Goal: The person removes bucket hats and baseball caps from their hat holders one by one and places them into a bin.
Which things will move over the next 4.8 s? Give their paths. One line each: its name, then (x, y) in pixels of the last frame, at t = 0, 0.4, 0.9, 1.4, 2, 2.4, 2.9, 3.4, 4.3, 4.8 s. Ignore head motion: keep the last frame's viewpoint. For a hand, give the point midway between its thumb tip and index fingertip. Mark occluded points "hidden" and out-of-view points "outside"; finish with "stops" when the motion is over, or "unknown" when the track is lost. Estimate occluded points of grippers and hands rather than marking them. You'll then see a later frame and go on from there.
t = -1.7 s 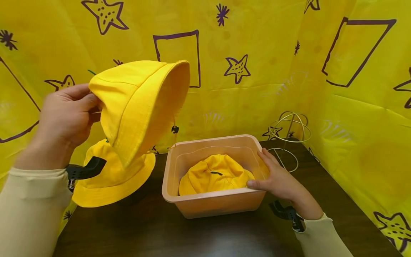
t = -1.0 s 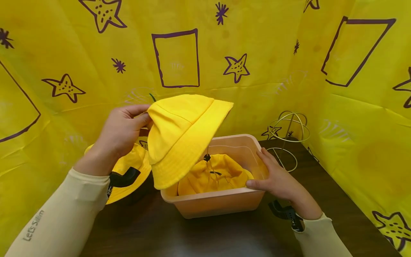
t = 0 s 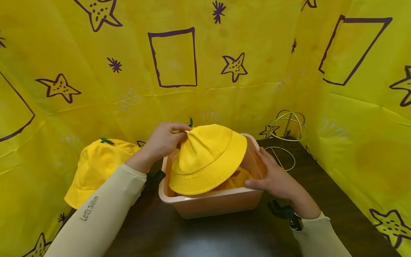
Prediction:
yellow bucket hat with green sprout: (208, 157) (210, 158) (215, 161) (219, 165) (223, 166) (225, 166) (228, 167) (230, 172) (232, 173) (226, 168)
left hand: (187, 133) (193, 134) (202, 145) (209, 158) (216, 171) (217, 176) (219, 181) (219, 189) (224, 189) (217, 184)

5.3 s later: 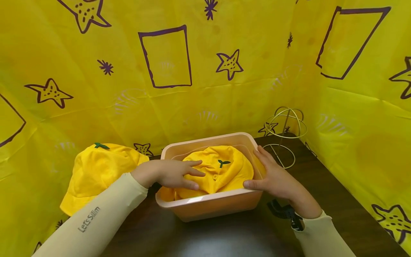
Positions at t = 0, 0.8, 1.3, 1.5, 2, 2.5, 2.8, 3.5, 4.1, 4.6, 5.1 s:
yellow bucket hat with green sprout: (100, 171) (100, 171) (100, 171) (100, 171) (100, 171) (100, 171) (103, 183) (106, 182) (105, 177) (105, 176) (106, 170)
left hand: (200, 184) (156, 165) (115, 156) (105, 154) (102, 154) (102, 155) (100, 154) (98, 153) (89, 150) (86, 148) (83, 143)

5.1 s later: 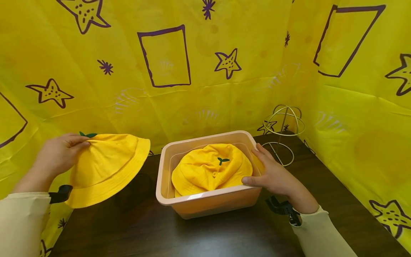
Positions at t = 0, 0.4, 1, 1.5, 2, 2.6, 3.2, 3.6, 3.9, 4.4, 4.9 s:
yellow bucket hat with green sprout: (107, 167) (103, 169) (106, 168) (111, 174) (109, 176) (101, 170) (98, 176) (102, 178) (102, 178) (97, 175) (95, 170)
left hand: (84, 142) (81, 143) (86, 142) (92, 150) (92, 154) (76, 143) (81, 150) (85, 158) (96, 177) (101, 201) (88, 193)

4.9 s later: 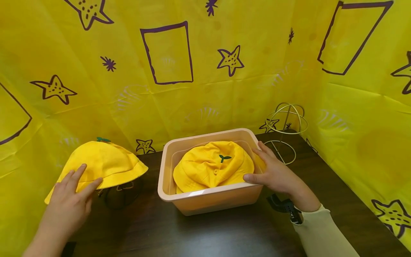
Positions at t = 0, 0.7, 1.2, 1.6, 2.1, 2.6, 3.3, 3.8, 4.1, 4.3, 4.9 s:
yellow bucket hat with green sprout: (98, 166) (101, 164) (98, 160) (95, 159) (88, 156) (87, 144) (100, 133) (136, 141) (141, 148) (140, 145) (134, 123)
left hand: (91, 189) (72, 168) (58, 148) (54, 143) (44, 135) (35, 124) (51, 115) (92, 117) (99, 126) (95, 122) (88, 96)

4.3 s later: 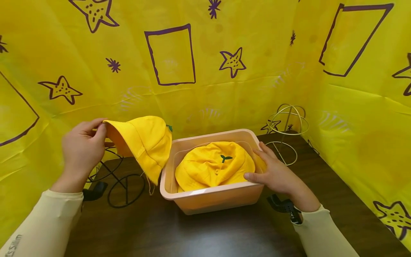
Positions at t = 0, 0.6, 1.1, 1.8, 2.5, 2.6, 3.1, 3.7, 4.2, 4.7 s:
yellow bucket hat with green sprout: (143, 144) (138, 122) (127, 93) (155, 89) (208, 90) (212, 99) (214, 143) (201, 154) (201, 160) (201, 162)
left hand: (101, 122) (94, 96) (77, 75) (108, 48) (164, 52) (171, 64) (179, 123) (162, 160) (173, 144) (197, 141)

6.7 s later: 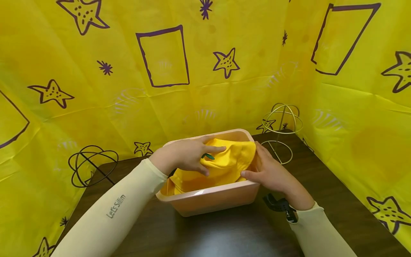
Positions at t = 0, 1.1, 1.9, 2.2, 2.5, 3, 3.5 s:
yellow bucket hat with green sprout: (220, 164) (222, 168) (224, 169) (225, 171) (225, 171) (224, 172) (224, 168)
left hand: (216, 163) (223, 176) (221, 181) (221, 184) (220, 186) (219, 187) (221, 181)

